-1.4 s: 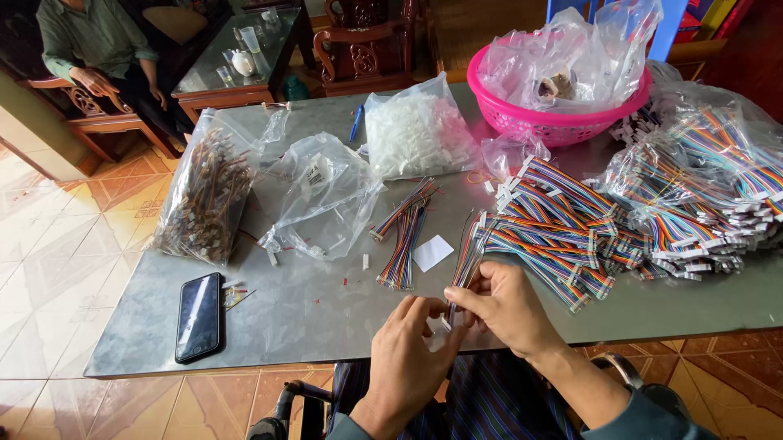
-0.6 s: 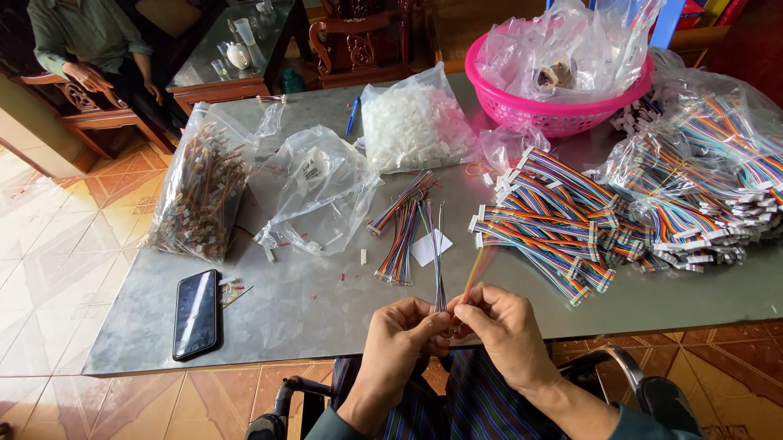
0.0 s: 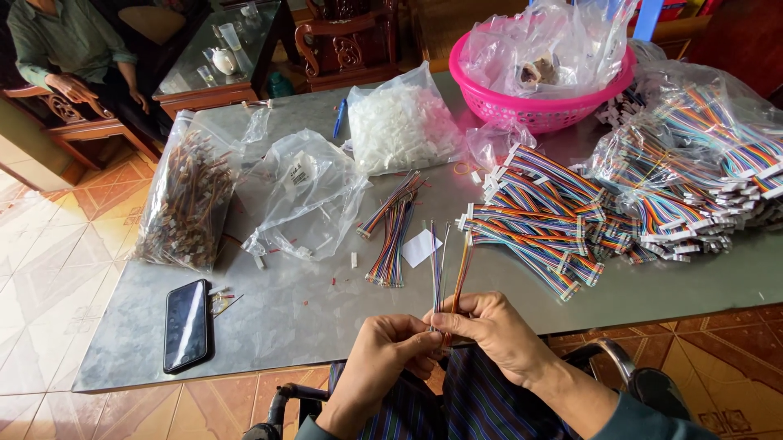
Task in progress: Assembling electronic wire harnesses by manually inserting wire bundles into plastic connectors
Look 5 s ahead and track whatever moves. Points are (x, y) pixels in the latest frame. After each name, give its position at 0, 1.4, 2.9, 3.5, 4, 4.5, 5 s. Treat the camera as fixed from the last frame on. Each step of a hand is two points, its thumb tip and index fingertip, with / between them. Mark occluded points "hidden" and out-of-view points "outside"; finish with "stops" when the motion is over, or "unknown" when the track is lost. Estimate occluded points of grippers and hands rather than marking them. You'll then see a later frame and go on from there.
multicolored wire harness: (445, 287) (457, 325) (461, 361) (476, 326) (480, 318) (448, 293) (450, 294)
small white plastic connector: (354, 260) (354, 260) (354, 260) hidden hidden (417, 284) (419, 286)
left hand: (442, 332)/(438, 346) (449, 379)/(445, 386) (437, 304)/(428, 318) (382, 270)/(362, 265) (388, 271)/(389, 265) (411, 284)/(416, 276) (414, 285)/(421, 278)
right hand: (430, 318)/(426, 323) (445, 288)/(452, 290) (429, 321)/(432, 329) (439, 294)/(443, 309) (438, 288)/(444, 300) (433, 293)/(433, 303) (434, 294)/(433, 304)

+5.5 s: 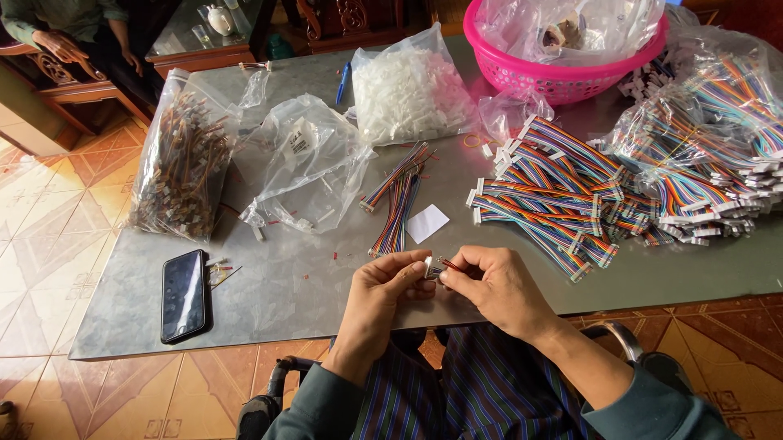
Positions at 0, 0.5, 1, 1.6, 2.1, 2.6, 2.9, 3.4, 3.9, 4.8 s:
multicolored wire harness: (459, 271) (496, 315) (458, 273) (460, 273) (456, 274) (488, 321) (485, 317) (453, 273) stops
left hand: (424, 266)/(427, 256) (429, 278)/(431, 260) (426, 278)/(429, 260) (428, 276)/(431, 260) (429, 277)/(432, 263) (425, 274)/(434, 263) (426, 273)/(430, 262) (424, 271)/(432, 261) (424, 260)/(425, 282) (428, 266)/(425, 286)

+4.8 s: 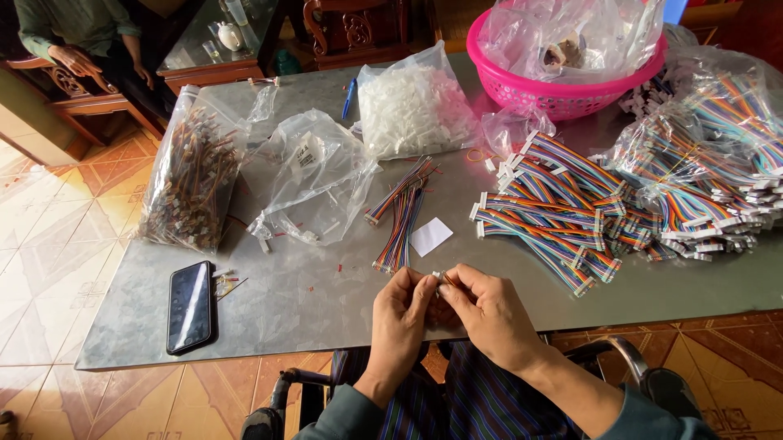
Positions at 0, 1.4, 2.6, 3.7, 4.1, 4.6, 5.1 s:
multicolored wire harness: (453, 282) (470, 309) (438, 289) (471, 322) (472, 352) (477, 340) (500, 332)
small white plastic connector: (437, 277) (439, 279) (417, 222) (444, 256) (442, 264) (438, 272) (435, 281)
left hand: (433, 278)/(429, 298) (432, 276)/(427, 297) (463, 339)/(468, 348) (469, 341)/(440, 350) (446, 283)/(443, 289) (442, 277)/(441, 288) (431, 277)/(432, 271)
right hand: (441, 286)/(443, 302) (441, 285)/(445, 299) (444, 324)/(441, 327) (460, 271)/(465, 279) (446, 292)/(452, 304) (448, 286)/(448, 297) (459, 279)/(459, 287)

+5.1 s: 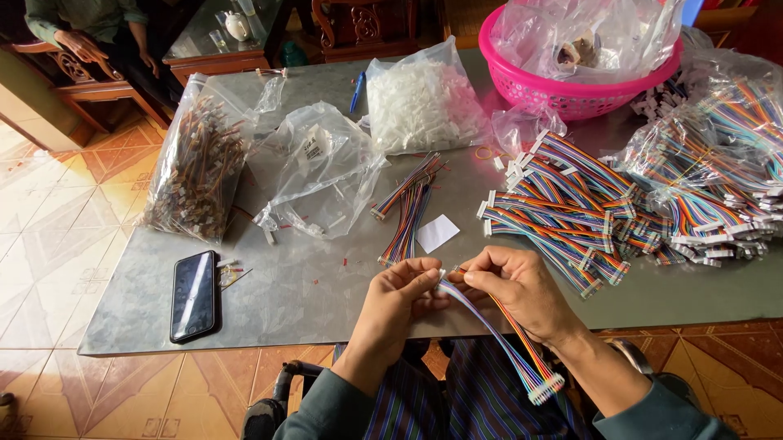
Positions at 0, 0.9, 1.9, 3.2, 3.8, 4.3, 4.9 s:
multicolored wire harness: (504, 330) (509, 336) (473, 303) (496, 323) (479, 333) (493, 334) (464, 297)
right hand: (465, 276)/(464, 284) (462, 277)/(465, 293) (461, 277)/(459, 282) (450, 282)/(453, 283) (450, 286)/(455, 296) (451, 284)/(453, 285) (454, 278)/(457, 291)

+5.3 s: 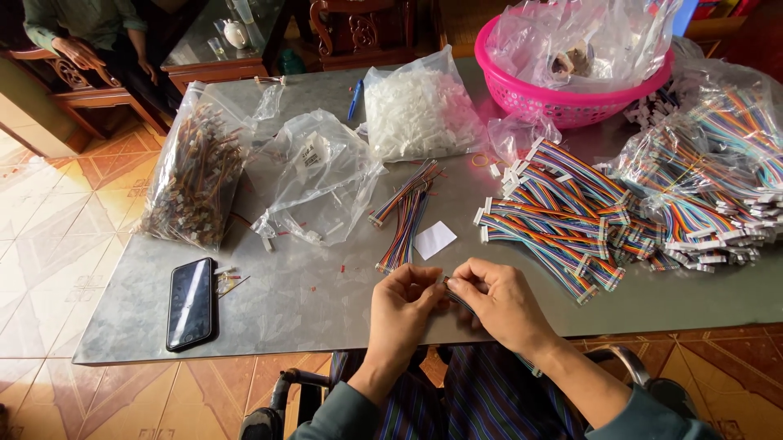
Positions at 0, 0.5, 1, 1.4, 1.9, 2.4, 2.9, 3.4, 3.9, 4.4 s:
multicolored wire harness: (471, 312) (539, 255) hidden hidden hidden hidden hidden hidden hidden hidden
multicolored wire harness: (401, 194) (401, 194) (412, 210) (482, 270) (439, 252) (433, 254) (440, 261) (445, 271) (465, 274) (476, 306)
left hand: (443, 284)/(440, 279) (397, 271)/(388, 246) (398, 220)/(401, 204) (467, 316)/(449, 302) (427, 298)/(427, 311) (434, 301)/(430, 307) (441, 302)/(440, 312) (446, 306)/(445, 314) (457, 319)/(458, 329) (477, 351)/(474, 362)
right hand: (450, 281)/(457, 297) (509, 219)/(519, 188) (461, 269)/(466, 276) (455, 272)/(464, 280) (468, 250)/(440, 280) (438, 291)/(437, 304) (453, 298)/(442, 303) (457, 297)/(448, 301) (442, 303)/(453, 306) (457, 282)/(467, 284)

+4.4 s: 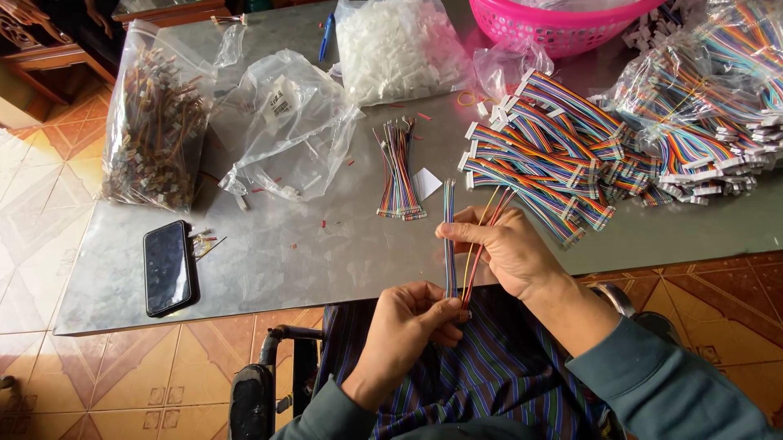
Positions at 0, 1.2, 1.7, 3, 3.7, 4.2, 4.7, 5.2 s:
multicolored wire harness: (460, 254) (470, 294) (474, 275) (478, 262) (475, 262) (460, 241) (462, 236) (487, 267)
small white plastic connector: (241, 202) (241, 202) (241, 202) hidden (416, 225) (419, 227) stops
left hand: (461, 299)/(459, 309) (436, 238)/(429, 243) (423, 227)/(418, 243) (416, 237)/(407, 224) (411, 224)/(420, 214) (412, 225)/(420, 215) (416, 234)/(419, 217) (421, 242)/(422, 220)
right hand: (440, 230)/(450, 232) (416, 258)/(426, 264) (423, 242)/(422, 247) (432, 235)/(436, 239) (431, 241)/(438, 245) (430, 243)/(441, 249) (437, 243)/(447, 253) (437, 247)/(444, 254)

